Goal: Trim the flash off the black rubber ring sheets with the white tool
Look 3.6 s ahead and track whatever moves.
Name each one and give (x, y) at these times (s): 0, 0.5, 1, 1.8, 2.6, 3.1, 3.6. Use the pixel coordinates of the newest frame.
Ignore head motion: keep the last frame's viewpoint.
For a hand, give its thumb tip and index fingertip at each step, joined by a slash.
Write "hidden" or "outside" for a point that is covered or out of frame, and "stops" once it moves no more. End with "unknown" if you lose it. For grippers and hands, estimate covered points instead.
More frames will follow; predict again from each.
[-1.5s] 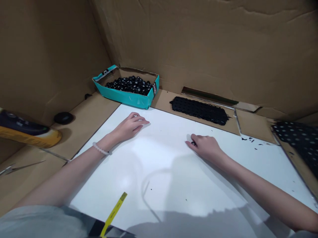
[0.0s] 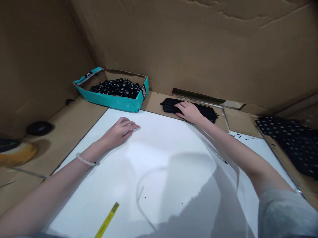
plain black rubber sheet: (190, 110) (189, 108) (189, 111) (195, 114) stops
right hand: (177, 113)/(175, 107) (180, 103)/(184, 106) (181, 101)/(180, 107) (173, 112)/(174, 100) unknown

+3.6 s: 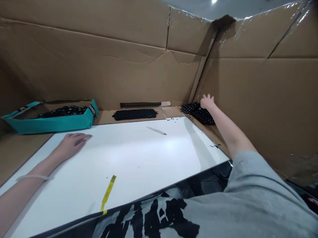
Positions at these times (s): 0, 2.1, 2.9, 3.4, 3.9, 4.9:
black rubber ring sheet with pale dots: hidden (127, 125) (121, 129) (116, 129) (94, 132) (129, 128)
black rubber ring sheet with pale dots: hidden (131, 141) (141, 117) (158, 123) (146, 124) (142, 161)
right hand: (199, 103)/(199, 101) (172, 107)/(174, 109) (147, 97)/(152, 94) (158, 93)/(161, 92) (151, 100)/(152, 97) (129, 113)/(129, 109)

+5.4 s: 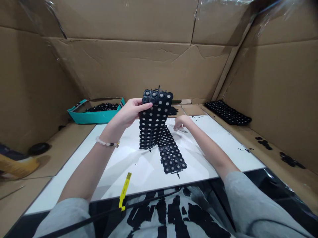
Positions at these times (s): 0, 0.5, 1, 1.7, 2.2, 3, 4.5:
white pen-shaped trimming tool: (181, 129) (175, 108) (191, 94) (189, 92) (169, 102) (166, 103) (168, 100)
left hand: (155, 105)/(153, 106) (154, 103)/(151, 106) (156, 103)/(154, 105) (156, 102)/(155, 102) (154, 98)/(150, 95) (154, 100)/(148, 100) (153, 101)/(150, 103)
right hand: (169, 126)/(174, 124) (173, 105)/(171, 104) (189, 82)/(175, 88) (176, 92)/(174, 86) (168, 101)/(168, 109) (167, 102)/(166, 109) (169, 100)/(166, 104)

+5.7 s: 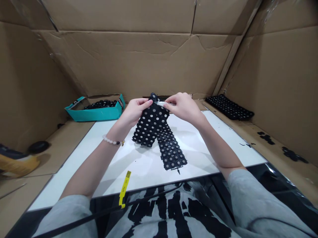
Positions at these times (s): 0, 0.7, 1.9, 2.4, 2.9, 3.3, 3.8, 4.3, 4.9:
white pen-shaped trimming tool: (165, 104) (164, 106) (162, 107) (163, 106) (164, 107) (164, 107) (162, 109) (160, 111) (161, 111)
black rubber ring sheet with pale dots: (150, 122) (151, 124) (151, 127) (152, 126) (153, 127) (153, 127) (153, 129) (150, 134) (149, 133)
left hand: (157, 101)/(155, 105) (158, 101)/(154, 106) (157, 104)/(154, 107) (158, 103)/(155, 108) (160, 104)/(156, 109) (158, 103)/(155, 109) (158, 106)/(155, 109) (156, 110)/(155, 111) (159, 110)/(157, 112)
right hand: (164, 104)/(166, 110) (164, 106)/(165, 111) (161, 106)/(164, 111) (163, 105)/(165, 110) (166, 107)/(167, 111) (166, 107)/(166, 111) (164, 108)/(164, 111) (161, 110)/(162, 112) (160, 109)/(160, 110)

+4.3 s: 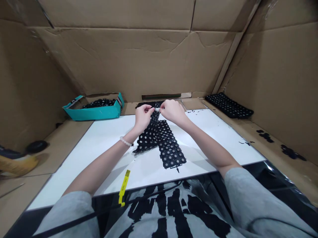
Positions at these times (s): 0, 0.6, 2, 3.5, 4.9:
white pen-shaped trimming tool: (159, 110) (160, 110) (166, 97) (171, 107) (165, 103)
black rubber ring sheet with pale dots: (149, 133) (148, 132) (156, 125) (158, 131) (158, 131)
small black rubber offcut: hidden hidden hidden (137, 98) (156, 106)
left hand: (154, 108)/(153, 109) (158, 109)/(156, 111) (146, 99)/(148, 102) (138, 98)/(137, 99) (157, 113)/(157, 117)
right hand: (160, 109)/(161, 111) (159, 108)/(159, 109) (156, 103)/(159, 106) (167, 114)/(171, 112) (155, 107)/(156, 106)

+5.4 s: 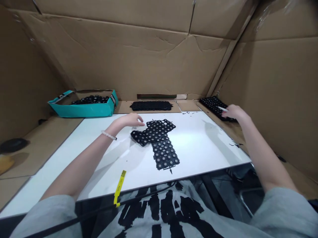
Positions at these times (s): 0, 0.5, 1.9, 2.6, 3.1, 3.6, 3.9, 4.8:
white pen-shaped trimming tool: (225, 110) (239, 117) (183, 119) stops
black rubber ring sheet with pale dots: (152, 132) (153, 131) (133, 142) (128, 124) (138, 123) (144, 118) (143, 119) (139, 115)
black rubber ring sheet with pale dots: (163, 148) (163, 148) (163, 144) (165, 134) (151, 125) (145, 116) (145, 116) (140, 113)
left hand: (146, 126)/(144, 125) (145, 133)/(144, 126) (151, 133)/(150, 123) (135, 105)/(135, 101) (142, 100)/(140, 97) (135, 95)/(138, 97) (133, 91)/(140, 94) (131, 86)/(130, 88)
right hand: (223, 116)/(225, 116) (233, 121)/(232, 120) (160, 121)/(157, 119) (167, 110)/(163, 108) (150, 99)/(143, 93) (151, 90)/(146, 84) (150, 91)/(145, 84) (183, 84)/(183, 82)

